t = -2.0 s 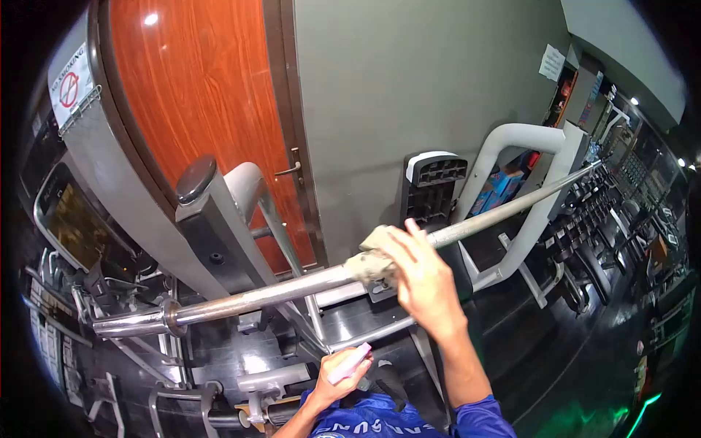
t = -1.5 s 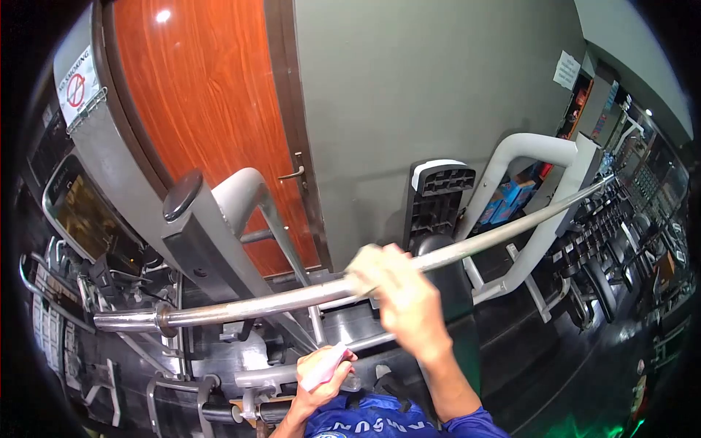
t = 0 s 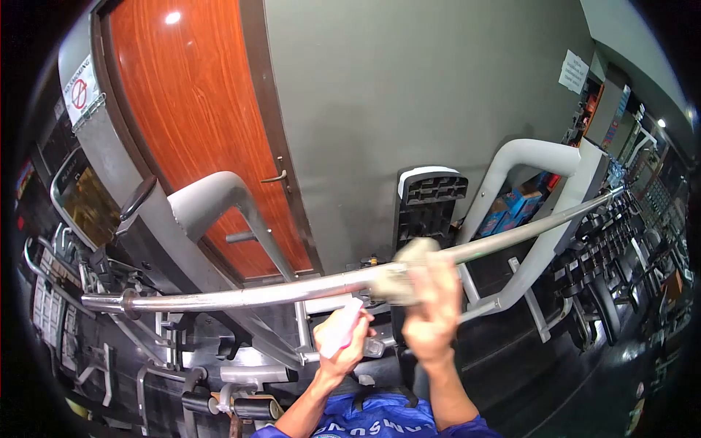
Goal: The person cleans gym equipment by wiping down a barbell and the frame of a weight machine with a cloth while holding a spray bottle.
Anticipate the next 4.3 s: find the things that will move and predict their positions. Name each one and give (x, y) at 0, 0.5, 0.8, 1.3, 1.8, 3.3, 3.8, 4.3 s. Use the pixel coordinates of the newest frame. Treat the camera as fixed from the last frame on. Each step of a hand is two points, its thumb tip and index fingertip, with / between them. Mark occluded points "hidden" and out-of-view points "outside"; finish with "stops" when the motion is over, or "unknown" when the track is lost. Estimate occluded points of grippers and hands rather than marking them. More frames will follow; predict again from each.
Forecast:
beige cleaning cloth: (403, 274) (473, 245) (372, 283) (434, 273) (438, 295) (297, 272) (177, 304) (255, 224)
pink-nozzled spray bottle: (343, 328) (331, 358) (347, 356) (344, 360) (340, 364) (250, 386) (228, 396) (167, 380)
left hand: (365, 319)/(365, 309) (350, 350)/(351, 344) (363, 352)/(364, 345) (361, 358)/(361, 347) (356, 363)/(356, 352) (267, 389)/(264, 373) (244, 395)/(243, 388) (190, 379)/(180, 367)
right hand: (417, 294)/(412, 269) (485, 268)/(484, 236) (380, 306)/(364, 286) (426, 290)/(448, 265) (455, 287)/(445, 271) (317, 281)/(305, 259) (204, 316)/(177, 296) (271, 195)/(247, 175)

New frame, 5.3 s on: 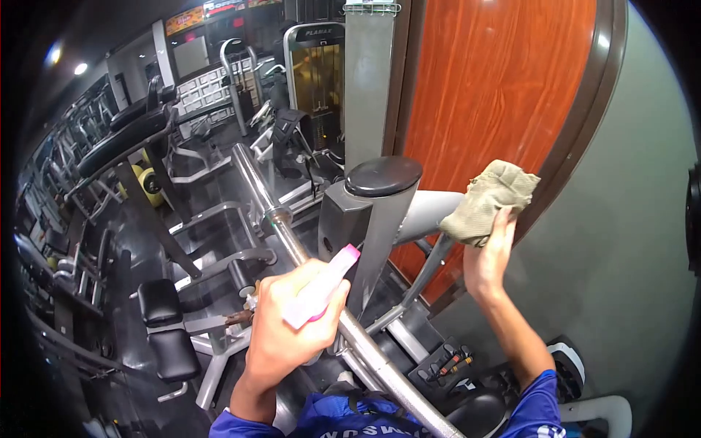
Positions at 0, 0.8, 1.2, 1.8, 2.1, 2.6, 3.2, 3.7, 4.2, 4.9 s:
beige cleaning cloth: (489, 201) (373, 310) (394, 173) (416, 260) (331, 193) (404, 229) (411, 224) (364, 305) (373, 203) (441, 280)
pink-nozzled spray bottle: (321, 290) (304, 357) (319, 363) (302, 366) (315, 368) (320, 374) (309, 377) (315, 383) (314, 377) (303, 376)
left hand: (345, 287)/(339, 283) (333, 357)/(328, 352) (349, 365)/(350, 355) (330, 366)/(326, 360) (342, 370)/(340, 361) (346, 376)/(346, 368) (336, 377)/(334, 371) (343, 382)/(343, 375) (342, 377)/(342, 371) (332, 372)/(330, 368)
right hand: (510, 207)/(499, 188) (392, 316)/(375, 304) (406, 199)/(398, 169) (407, 265)/(419, 254) (375, 182)/(327, 164) (418, 239)/(409, 219) (408, 236)/(418, 211) (376, 323)/(362, 316) (387, 221)/(377, 201) (440, 276)/(448, 248)

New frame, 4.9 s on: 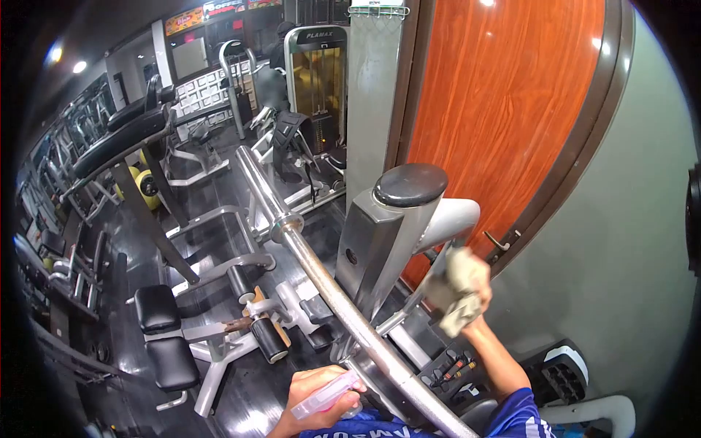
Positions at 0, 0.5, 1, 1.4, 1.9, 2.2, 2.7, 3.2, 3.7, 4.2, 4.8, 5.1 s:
beige cleaning cloth: (462, 290) (376, 315) (422, 252) (372, 313) (385, 334) (432, 266) (379, 320) (367, 304) (371, 338) (383, 284) (367, 333) (416, 312)
pink-nozzled spray bottle: (326, 395) (322, 406) (328, 411) (338, 407) (332, 406) (336, 397) (348, 391) (335, 393) (335, 399) (334, 396) stops
left hand: (357, 390)/(354, 386) (352, 400)/(350, 393) (358, 403)/(354, 398) (366, 402)/(366, 396) (360, 400)/(359, 394) (362, 392)/(364, 385) (376, 387)/(377, 380) (362, 386)/(363, 380) (364, 392)/(363, 385) (364, 389)/(363, 382) stops
right hand: (460, 285)/(469, 257) (381, 332)/(366, 323) (414, 271)/(427, 244) (366, 331)/(360, 324) (399, 338)/(391, 321) (437, 283)/(449, 249) (379, 327)/(383, 308) (357, 325)/(353, 316) (382, 358)/(373, 340) (386, 303)/(379, 285) (382, 356)/(372, 338) (409, 335)/(422, 300)

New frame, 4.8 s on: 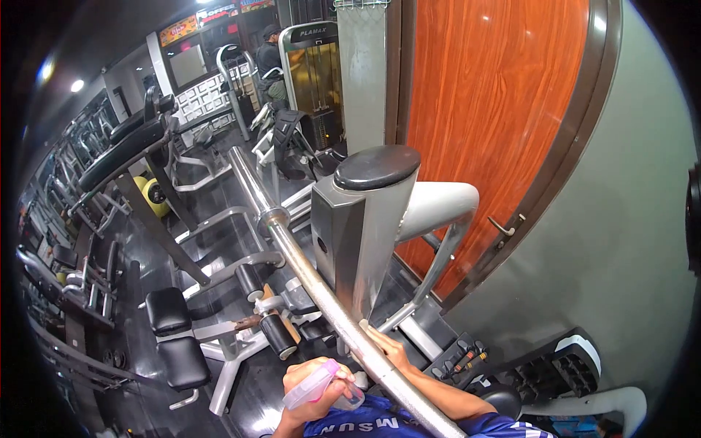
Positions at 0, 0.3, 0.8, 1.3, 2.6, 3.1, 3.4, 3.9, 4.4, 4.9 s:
beige cleaning cloth: (364, 325) (401, 302) (370, 300) (373, 262) (357, 226) (384, 238) (392, 234) (401, 233) stops
pink-nozzled spray bottle: (313, 385) (311, 382) (326, 381) (313, 382) (329, 395) (333, 392) (316, 394) (307, 384) (313, 371) (309, 363)
left hand: (344, 381)/(344, 374) (341, 379)/(341, 370) (358, 380)/(357, 372) (345, 383)/(341, 375) (364, 394)/(363, 388) (367, 394)/(365, 387) (349, 394)/(349, 384) (342, 382)/(340, 372) (347, 372)/(344, 354) (340, 359)/(340, 349)
right hand: (380, 348)/(369, 331) (394, 326)/(408, 289) (377, 319)/(365, 304) (371, 282)/(364, 265) (379, 241)/(357, 218) (401, 252)/(384, 231) (410, 250)/(399, 218) (419, 251)/(412, 214) stops

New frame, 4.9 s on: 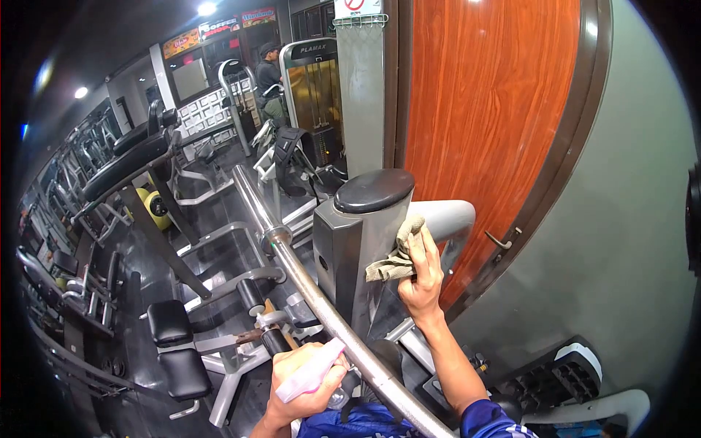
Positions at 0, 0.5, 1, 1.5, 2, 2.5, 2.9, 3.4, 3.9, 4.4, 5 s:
beige cleaning cloth: (396, 253) (398, 254) (482, 263) (511, 283) (490, 299) (478, 303) (479, 274) (438, 217) (475, 204) (424, 209) (478, 211)
pink-nozzled spray bottle: (311, 371) (319, 355) (350, 320) (421, 281) (403, 279) (413, 278) (398, 277) (398, 279) (408, 282) (409, 290) (413, 294)
left hand: (340, 368)/(340, 359) (351, 357)/(350, 341) (372, 329)/(381, 292) (450, 288)/(440, 282) (419, 281)/(408, 280) (427, 279)/(417, 279) (416, 277)/(405, 276) (413, 276)/(410, 271) (421, 280)/(415, 275) (424, 290)/(419, 283) (424, 290)/(422, 281)
right hand: (412, 269)/(406, 236) (413, 270)/(408, 236) (491, 275)/(497, 242) (520, 288)/(523, 267) (500, 299)/(502, 283) (488, 302)/(489, 288) (485, 278)/(493, 260) (450, 234)/(444, 202) (478, 209)/(472, 198) (447, 216)/(420, 193) (482, 218)/(483, 206)

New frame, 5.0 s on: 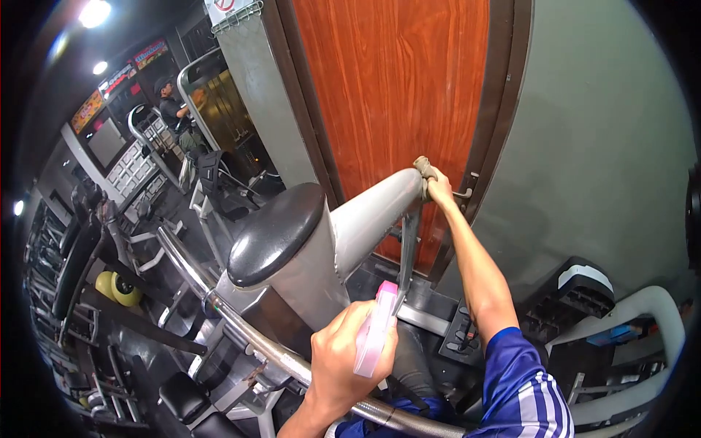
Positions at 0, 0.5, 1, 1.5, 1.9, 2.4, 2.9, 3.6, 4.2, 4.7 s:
beige cleaning cloth: (424, 172) (359, 264) (413, 212) (380, 249) (415, 217) (359, 276) (415, 254) (421, 188) (398, 201) (423, 186)
left hand: (388, 320)/(381, 312) (385, 324)/(385, 318) (387, 327)/(383, 316) (386, 325)/(384, 317) (384, 321)/(383, 316) (384, 323)/(383, 315) (395, 333)/(391, 319) (391, 331)/(393, 322) (390, 328)/(391, 320) (396, 333)/(403, 311)
right hand: (430, 177)/(427, 164) (374, 271)/(358, 257) (408, 224)/(414, 206) (379, 254)/(383, 234) (409, 215)/(410, 208) (363, 295)/(362, 291) (421, 250)/(413, 246) (422, 205)/(427, 181) (391, 217)/(401, 195) (422, 190)/(429, 179)

